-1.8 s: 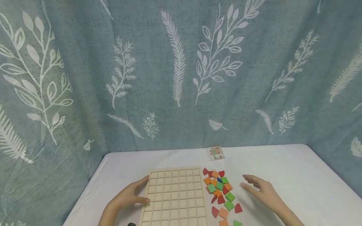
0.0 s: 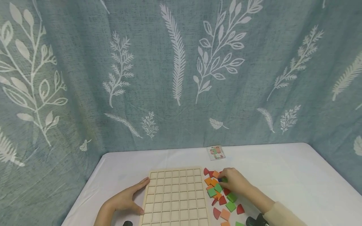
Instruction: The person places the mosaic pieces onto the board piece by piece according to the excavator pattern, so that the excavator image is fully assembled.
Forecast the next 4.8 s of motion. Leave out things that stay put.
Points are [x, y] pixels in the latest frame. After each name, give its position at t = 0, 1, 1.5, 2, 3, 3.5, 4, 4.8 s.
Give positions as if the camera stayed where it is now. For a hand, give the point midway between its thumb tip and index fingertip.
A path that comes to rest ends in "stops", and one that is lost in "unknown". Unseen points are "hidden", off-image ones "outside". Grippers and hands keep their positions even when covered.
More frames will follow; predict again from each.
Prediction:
blue trapezoid tile: [220, 180] [223, 178] [229, 178] [205, 171] [167, 173] [167, 173] [168, 171] [171, 168]
right hand: [209, 179] [214, 174] [219, 175] [196, 168] [160, 169] [161, 171] [161, 170] [206, 162]

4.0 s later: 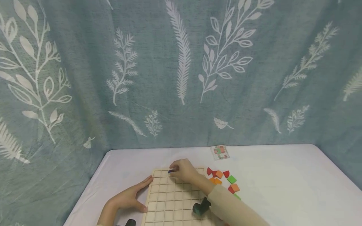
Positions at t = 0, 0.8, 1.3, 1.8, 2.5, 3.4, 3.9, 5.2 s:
orange square tile: [219, 175] [219, 175] [220, 174] [219, 174] [212, 168] [181, 169] stops
right hand: [164, 170] [209, 162] [210, 172] [208, 172] [202, 166] [173, 166] [173, 166] [183, 164]

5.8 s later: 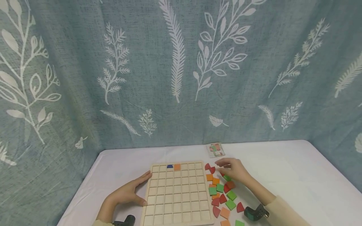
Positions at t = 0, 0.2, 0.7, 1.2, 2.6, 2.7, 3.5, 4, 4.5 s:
red quarter-circle tile: [208, 166] [208, 166] [208, 166] [208, 167] [181, 169] [176, 169] [160, 175] stops
right hand: [208, 165] [212, 167] [199, 166] [197, 167] [173, 168] [168, 169] [153, 175] [154, 175] [156, 175]

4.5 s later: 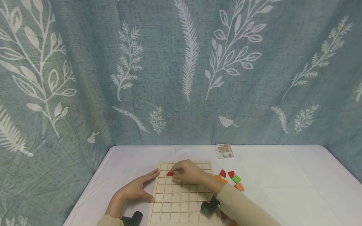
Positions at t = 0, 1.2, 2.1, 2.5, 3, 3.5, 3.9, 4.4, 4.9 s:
lime green square tile: [236, 179] [236, 179] [238, 178] [239, 177] [215, 171] [184, 172] [178, 173] stops
right hand: [164, 173] [222, 171] [228, 176] [228, 175] [206, 170] [177, 171] [171, 172] [169, 173] [187, 167]

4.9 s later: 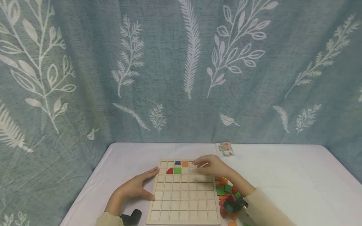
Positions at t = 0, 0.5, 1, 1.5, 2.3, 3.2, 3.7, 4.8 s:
teal green square tile: [228, 188] [228, 188] [228, 188] [228, 189] [221, 182] [188, 169] [185, 171] [185, 171]
right hand: [187, 165] [212, 173] [219, 185] [217, 187] [212, 180] [178, 169] [176, 171] [218, 180]

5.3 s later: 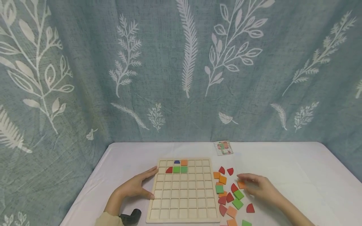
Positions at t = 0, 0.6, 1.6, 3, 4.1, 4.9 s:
orange square tile: [242, 185] [242, 186] [203, 182] [167, 179] stops
right hand: [231, 180] [231, 183] [194, 179] [159, 177] [194, 175] [211, 197]

